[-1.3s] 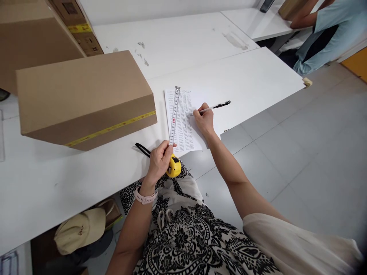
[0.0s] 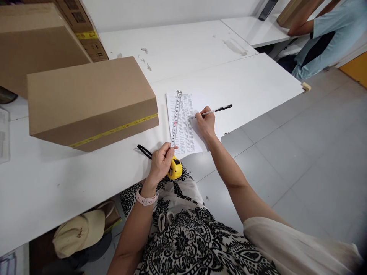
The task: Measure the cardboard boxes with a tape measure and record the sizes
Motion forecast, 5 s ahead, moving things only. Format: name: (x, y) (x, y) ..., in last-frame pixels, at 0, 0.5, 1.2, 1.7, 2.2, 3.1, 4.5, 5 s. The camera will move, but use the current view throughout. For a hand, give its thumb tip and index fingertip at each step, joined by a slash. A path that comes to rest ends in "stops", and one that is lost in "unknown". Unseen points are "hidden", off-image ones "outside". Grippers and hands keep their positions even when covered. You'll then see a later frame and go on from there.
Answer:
yellow tape measure: (175, 169) (175, 169) (175, 169) (175, 169) (173, 170) outside outside outside
black and white pen: (213, 112) (214, 111) (213, 111) (213, 111) (196, 123) (171, 126) stops
left hand: (173, 148)/(176, 152) (173, 148)/(176, 152) (173, 148)/(176, 153) (173, 148)/(176, 152) (173, 149)/(176, 152) (9, 182)/(16, 186) outside outside
right hand: (199, 115)/(202, 117) (199, 115)/(203, 117) (199, 115)/(203, 117) (198, 115)/(203, 117) (198, 113)/(193, 109) (87, 78)/(89, 78) (139, 78)/(147, 81) (135, 79)/(142, 81)

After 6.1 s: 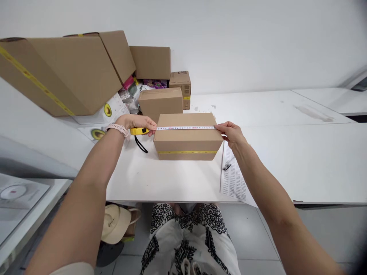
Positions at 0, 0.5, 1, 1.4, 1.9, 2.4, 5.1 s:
yellow tape measure: (139, 131) (139, 131) (139, 131) (139, 132) (139, 132) (139, 132) (194, 168)
left hand: (160, 132)/(151, 135) (160, 131)/(150, 134) (160, 131)/(149, 133) (159, 132)/(149, 134) (159, 133)/(150, 134) (159, 133)/(149, 135) (194, 146)/(189, 147)
right hand: (213, 127)/(223, 129) (213, 127)/(219, 127) (213, 127)/(220, 128) (212, 127)/(221, 128) (212, 127)/(221, 129) (213, 127)/(222, 129) (183, 112)/(188, 112)

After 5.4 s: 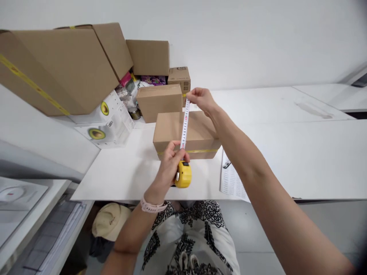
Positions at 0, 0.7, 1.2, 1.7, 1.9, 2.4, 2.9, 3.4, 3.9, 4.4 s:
yellow tape measure: (183, 173) (149, 169) (148, 168) (148, 170) (148, 167) stops
left hand: (188, 150)/(183, 147) (161, 159)/(157, 160) (159, 157)/(157, 154) (159, 158)/(158, 155) (159, 157)/(158, 156) (158, 158)/(159, 156) (157, 158)/(158, 157) (156, 157)/(158, 159) stops
right hand: (186, 97)/(191, 98) (220, 156)/(220, 152) (219, 152)/(220, 148) stops

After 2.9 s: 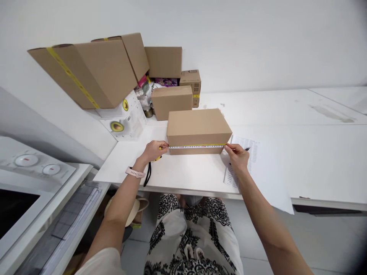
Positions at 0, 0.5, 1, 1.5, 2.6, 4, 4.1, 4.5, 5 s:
yellow tape measure: (158, 157) (158, 156) (158, 155) (159, 156) (159, 157) (180, 188) (189, 190) (214, 191) (231, 162)
black and white pen: (240, 155) (240, 155) (240, 155) (240, 155) (240, 155) (240, 155) (240, 155) (240, 155) (245, 149)
left hand: (167, 149)/(168, 149) (166, 148)/(168, 151) (166, 148)/(168, 151) (166, 148)/(168, 152) (166, 148)/(168, 151) (192, 171)/(196, 173) (202, 174)/(206, 176) (233, 174)/(235, 178) (248, 154)/(247, 157)
right hand: (225, 146)/(226, 145) (225, 146)/(226, 145) (227, 147)/(226, 145) (226, 146)/(226, 145) (226, 146)/(225, 144) (275, 140)/(273, 138) (289, 136)/(287, 133) (253, 157)/(250, 155) (249, 152)/(245, 151)

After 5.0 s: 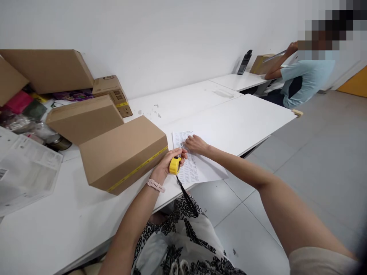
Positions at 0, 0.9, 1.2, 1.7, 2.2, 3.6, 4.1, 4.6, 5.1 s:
black and white pen: (186, 144) (211, 139) stops
right hand: (188, 145)/(186, 145) (195, 144)/(198, 146) (197, 146)/(202, 148) stops

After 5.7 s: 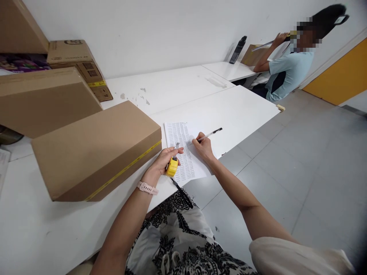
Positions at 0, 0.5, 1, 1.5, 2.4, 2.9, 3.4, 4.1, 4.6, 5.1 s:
yellow tape measure: (171, 167) (172, 167) (172, 167) (169, 169) outside outside outside outside outside outside
black and white pen: (207, 135) (207, 135) (210, 135) (184, 153) stops
left hand: (182, 150)/(181, 152) (181, 150)/(182, 152) (182, 150)/(182, 152) (180, 152)/(179, 155) outside/(69, 261) outside (37, 201)/(24, 211) (31, 193)/(15, 203) (28, 198)/(25, 206) (29, 202)/(18, 209)
right hand: (195, 141)/(199, 143) (195, 141)/(199, 143) (195, 139)/(199, 141) (198, 137)/(193, 128) (174, 115)/(179, 116) (150, 117)/(155, 117) (143, 122)/(151, 123) (142, 120)/(149, 124) (141, 123)/(146, 120) (141, 124)/(147, 123)

